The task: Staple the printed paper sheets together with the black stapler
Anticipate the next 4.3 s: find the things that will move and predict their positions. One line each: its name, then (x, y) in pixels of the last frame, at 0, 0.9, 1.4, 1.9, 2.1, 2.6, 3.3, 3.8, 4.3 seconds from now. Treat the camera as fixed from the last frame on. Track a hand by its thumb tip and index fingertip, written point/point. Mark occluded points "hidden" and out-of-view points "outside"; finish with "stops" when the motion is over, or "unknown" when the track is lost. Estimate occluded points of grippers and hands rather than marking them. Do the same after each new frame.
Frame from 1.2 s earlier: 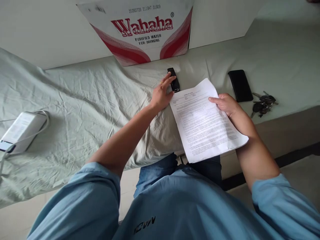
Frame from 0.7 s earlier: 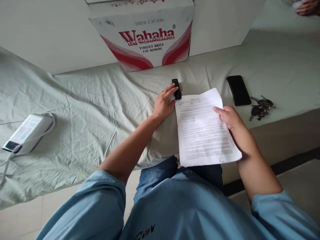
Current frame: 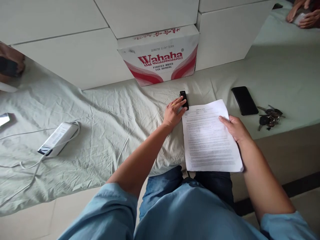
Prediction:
stack of printed paper sheets: (210, 137) (208, 139) (198, 136) (198, 135) (199, 136) (198, 136) stops
left hand: (186, 108)/(187, 101) (179, 112)/(183, 121) (178, 115)/(181, 117) (175, 111)/(176, 111) (176, 112)/(178, 112) (177, 113)/(179, 111) (175, 112)/(177, 112) (172, 110)/(178, 116) (180, 114)/(184, 114)
right hand: (217, 117)/(216, 120) (223, 126)/(221, 129) (215, 120)/(216, 117) (219, 117)/(219, 114) (218, 117)/(218, 116) (220, 117)/(222, 117) (220, 118)/(222, 121) stops

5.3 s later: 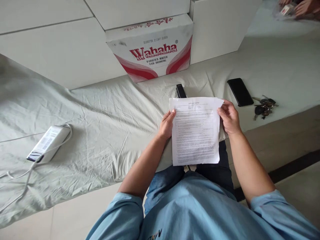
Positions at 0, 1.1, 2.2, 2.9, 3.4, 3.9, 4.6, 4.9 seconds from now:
stack of printed paper sheets: (196, 131) (206, 135) (207, 131) (204, 128) (200, 128) stops
left hand: (176, 108)/(178, 111) (182, 108)/(180, 114) (176, 108)/(187, 99) (182, 107)/(177, 117) (179, 108)/(176, 112) (175, 106)/(178, 105) (179, 108)/(181, 109) (177, 107)/(180, 109)
right hand: (217, 109)/(220, 102) (210, 106)/(213, 111) (211, 101)/(214, 107) (215, 99)/(214, 105) (213, 105)/(216, 106) (215, 102)/(219, 104) (217, 100)/(220, 99) (217, 100)/(220, 102)

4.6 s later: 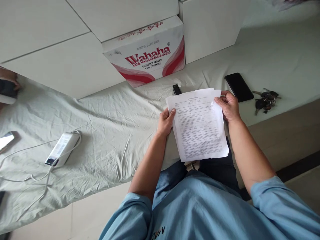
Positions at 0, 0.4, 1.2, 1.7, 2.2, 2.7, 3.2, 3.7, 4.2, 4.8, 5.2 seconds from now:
stack of printed paper sheets: (198, 125) (198, 124) (197, 125) (197, 125) (196, 125) (196, 125) (196, 126) (196, 126) (195, 126) (198, 125) (203, 130)
right hand: (213, 98)/(217, 97) (214, 98)/(218, 100) (211, 99)/(215, 94) (211, 99)/(214, 98) (214, 98)/(217, 99) (214, 100)/(216, 100) (212, 100)/(216, 100) (212, 101)/(215, 101) (215, 98)/(215, 94) (214, 98)/(210, 96) (213, 100)/(211, 105)

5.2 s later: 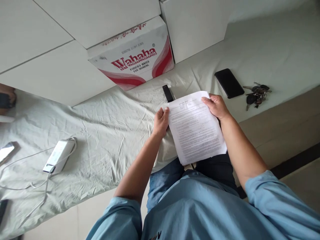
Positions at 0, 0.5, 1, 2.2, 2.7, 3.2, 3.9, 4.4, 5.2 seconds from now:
left hand: (170, 106)/(171, 112) (165, 106)/(164, 111) (165, 106)/(165, 110) (167, 102)/(166, 94) (170, 113)/(165, 123) (166, 115)/(168, 117) (167, 115)/(169, 115) (167, 115)/(168, 116) (166, 115)/(166, 113)
right hand: (201, 98)/(202, 104) (201, 98)/(203, 101) (200, 98)/(202, 101) (199, 103)/(202, 106) (201, 99)/(204, 101) (202, 97)/(207, 100) (203, 95)/(209, 98) (203, 96)/(207, 95) (199, 99)/(204, 101)

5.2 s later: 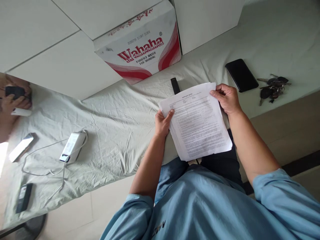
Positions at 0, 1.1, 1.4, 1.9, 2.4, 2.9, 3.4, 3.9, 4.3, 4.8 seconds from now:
left hand: (173, 110)/(173, 108) (170, 108)/(172, 108) (171, 108)/(172, 108) (171, 108)/(172, 108) (169, 107)/(173, 111) (170, 108)/(173, 111) (170, 107)/(173, 111) (172, 105)/(171, 108) (173, 100)/(172, 104) (173, 101)/(176, 90)
right hand: (208, 93)/(213, 94) (206, 95)/(212, 95) (206, 95)/(211, 95) (205, 96)/(211, 95) (205, 96)/(211, 95) (205, 96)/(210, 96) (208, 94)/(207, 87) (205, 95)/(210, 98) (211, 92)/(213, 92) (212, 91)/(213, 91)

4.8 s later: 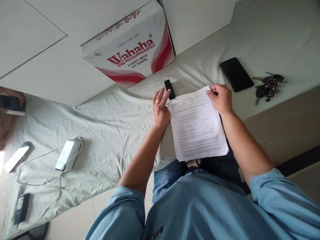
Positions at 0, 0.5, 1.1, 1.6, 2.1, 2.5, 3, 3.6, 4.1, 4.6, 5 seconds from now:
stack of printed paper sheets: (197, 125) (194, 126) (194, 126) (192, 124) (191, 126) (191, 125) (191, 126) (191, 127) (191, 127) (190, 125) (191, 127)
left hand: (167, 104)/(170, 92) (170, 105)/(172, 95) (169, 110)/(168, 114) (158, 107)/(163, 107) (163, 109)/(168, 113) (161, 107)/(167, 114) (163, 108)/(168, 113) (164, 109)/(168, 114) (164, 109)/(168, 115) (162, 107)/(167, 112) (167, 107)/(167, 112)
right hand: (207, 92)/(208, 92) (201, 96)/(207, 99) (203, 96)/(206, 95) (203, 95)/(206, 95) (201, 97)/(205, 96) (201, 94)/(207, 93) (201, 95)/(206, 94) (201, 95)/(205, 94) (201, 95)/(205, 94) (200, 94)/(202, 89) (197, 98)/(202, 100)

